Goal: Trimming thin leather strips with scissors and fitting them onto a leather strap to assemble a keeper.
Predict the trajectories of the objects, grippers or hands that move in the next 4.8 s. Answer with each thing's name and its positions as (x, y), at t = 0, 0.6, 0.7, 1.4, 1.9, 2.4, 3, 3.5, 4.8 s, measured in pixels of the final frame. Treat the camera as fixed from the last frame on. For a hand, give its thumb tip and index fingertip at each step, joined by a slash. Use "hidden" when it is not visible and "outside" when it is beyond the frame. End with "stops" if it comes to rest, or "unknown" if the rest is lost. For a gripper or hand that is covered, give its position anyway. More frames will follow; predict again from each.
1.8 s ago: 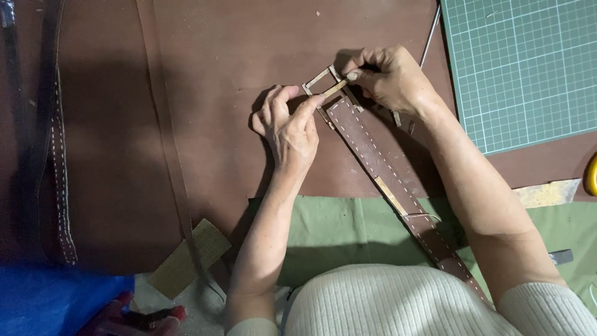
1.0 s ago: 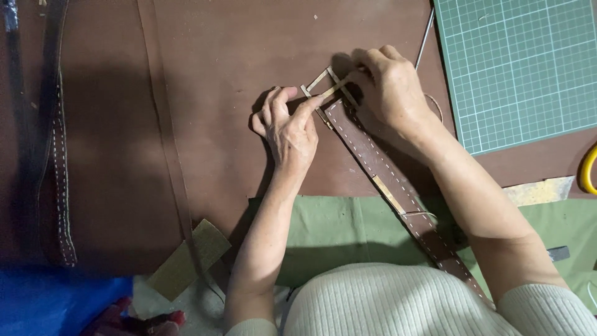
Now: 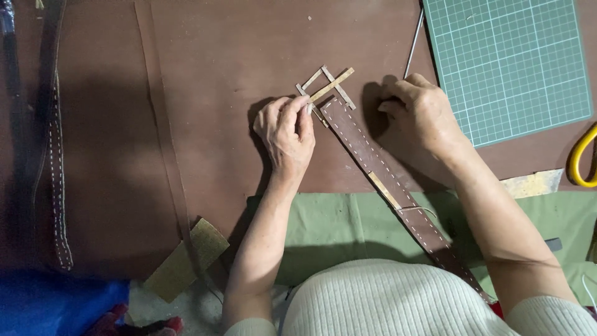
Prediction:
short tan strip: (387, 110) (387, 108) (387, 107) (343, 118) (321, 102) (317, 88) (324, 89) (326, 90) hidden
left hand: (305, 104)/(307, 96) (307, 104)/(307, 97) (306, 103)/(306, 97) (337, 114)/(337, 101) (313, 95)/(315, 86) (311, 81)/(311, 72) (316, 81)/(317, 75) (320, 84)/(323, 78) (316, 99)/(316, 89)
right hand: (385, 105)/(382, 98) (383, 120)/(390, 106) (383, 120)/(388, 109) (346, 128)/(347, 125) (338, 128)/(355, 108) (340, 145)/(357, 116) (340, 144)/(357, 117) (340, 144)/(356, 118) (332, 82)/(315, 74)

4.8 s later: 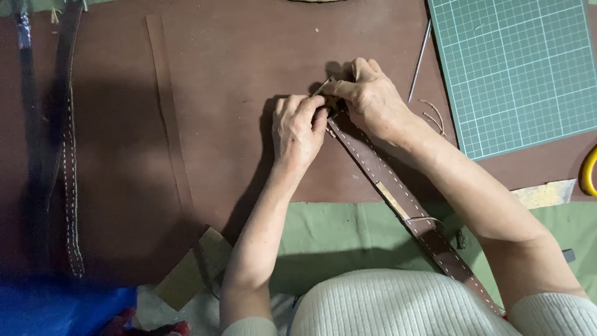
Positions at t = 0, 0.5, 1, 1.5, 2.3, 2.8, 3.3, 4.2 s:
left hand: (322, 110)/(322, 100) (324, 109)/(323, 103) (323, 109)/(322, 103) (323, 111)/(322, 104) (315, 121)/(310, 115) (323, 119)/(321, 113) (322, 118)/(318, 110) (327, 111)/(324, 107)
right hand: (338, 94)/(321, 86) (340, 96)/(324, 92) (338, 96)/(324, 93) (336, 93)/(325, 87) (332, 94)/(326, 93) (332, 95)/(327, 94) (337, 95)/(330, 95) (364, 90)/(349, 71)

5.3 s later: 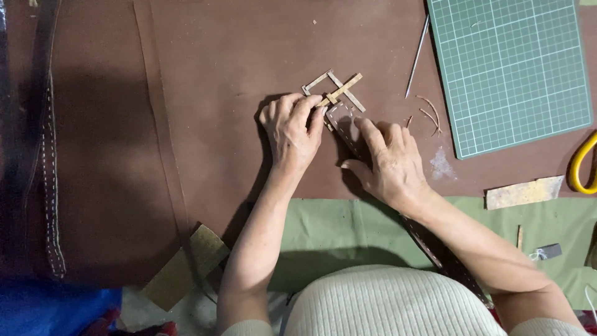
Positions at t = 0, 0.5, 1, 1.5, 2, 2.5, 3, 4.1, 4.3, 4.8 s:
brown leather strap with white stitching: (359, 145) (362, 149) (363, 150) (367, 150) (402, 197) (410, 195) (409, 194) (411, 193) (412, 192) (406, 192)
left hand: (323, 108)/(321, 99) (322, 107)/(319, 99) (328, 111)/(324, 110) (338, 114)/(329, 111) (335, 113)/(333, 110) (324, 102)/(337, 97) (328, 102)/(340, 103) (335, 122)/(338, 114) (335, 120)/(336, 114) (331, 118)/(331, 114)
right hand: (347, 164)/(359, 116) (350, 159)/(361, 122) (346, 157)/(361, 121) (347, 152)/(362, 123) (366, 142)/(367, 129) (386, 133)/(387, 127) (382, 135)/(385, 129) (384, 132)/(387, 127) (385, 132)/(387, 125) (379, 142)/(382, 133)

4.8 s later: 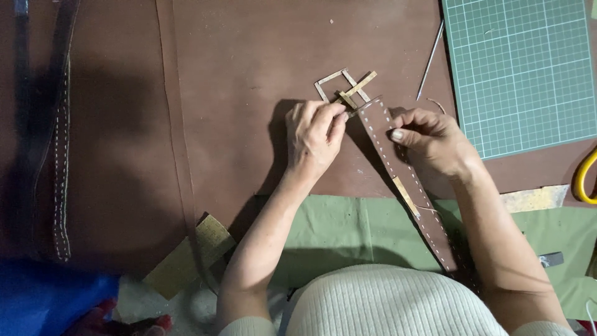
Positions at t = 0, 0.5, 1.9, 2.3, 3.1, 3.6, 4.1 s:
brown leather strap with white stitching: (413, 192) (411, 192) (455, 190) stops
left hand: (343, 116)/(343, 111) (350, 129)/(343, 106) (338, 122)/(339, 118) (339, 121)/(339, 118) (337, 106)/(333, 98) stops
right hand: (389, 142)/(392, 133) (377, 143)/(380, 136) (372, 114)/(378, 100) (370, 111)/(374, 102) (361, 104)/(363, 96) (349, 106)/(354, 98) (350, 106)/(356, 98)

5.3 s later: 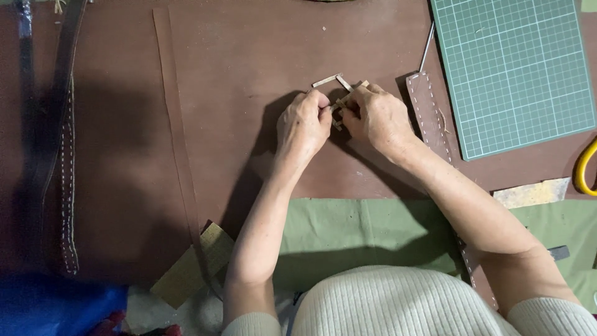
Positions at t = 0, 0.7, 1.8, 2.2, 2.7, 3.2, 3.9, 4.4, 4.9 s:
left hand: (327, 110)/(325, 106) (328, 124)/(327, 118) (320, 113)/(319, 110) (323, 110)/(321, 103) (333, 111)/(331, 106) (314, 85)/(318, 76) (318, 91)/(322, 84) (293, 79)/(296, 72) (293, 79)/(295, 71)
right hand: (348, 115)/(353, 108) (366, 107)/(365, 102) (367, 105)/(365, 93) (364, 107)/(361, 96) (364, 105)/(362, 97) (359, 110)/(358, 101) (359, 105)/(358, 97) (372, 106)/(370, 99) (370, 163)/(373, 155)

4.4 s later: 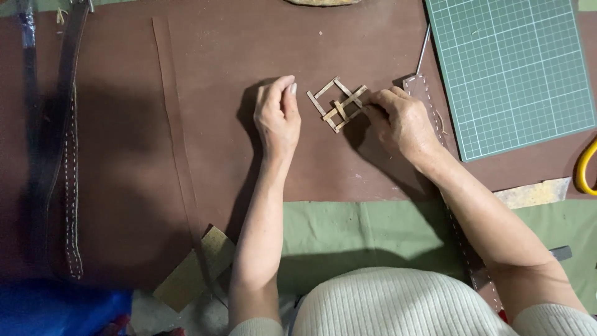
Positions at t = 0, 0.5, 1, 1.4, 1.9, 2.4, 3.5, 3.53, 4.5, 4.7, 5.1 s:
brown leather strap with white stitching: (451, 194) (451, 194) (451, 194) (451, 194) (451, 194) (451, 200) (446, 194) (446, 192) (454, 215) (451, 220) (416, 206)
tan strip with pale tip: hidden (435, 174) (435, 174) (435, 174) (435, 174) (441, 182) (323, 144) (321, 147) (313, 161) stops
left hand: (291, 85)/(293, 78) (290, 86)/(291, 78) (290, 83)/(291, 78) (286, 83)/(287, 77) (340, 152)/(340, 143) (439, 183)/(448, 181) (320, 155)/(324, 146) (319, 155)/(318, 145) (447, 221)/(435, 209) (464, 232)/(470, 226) (420, 238)/(441, 215)
right hand: (369, 110)/(368, 103) (368, 167)/(371, 158) (407, 248)/(412, 246) (446, 259)/(453, 253) (475, 246)/(499, 233) (466, 249)/(483, 236) (458, 253)/(486, 236) (456, 251)/(484, 236) (472, 268)/(473, 247) (469, 279)/(470, 255) (452, 306)/(442, 294)

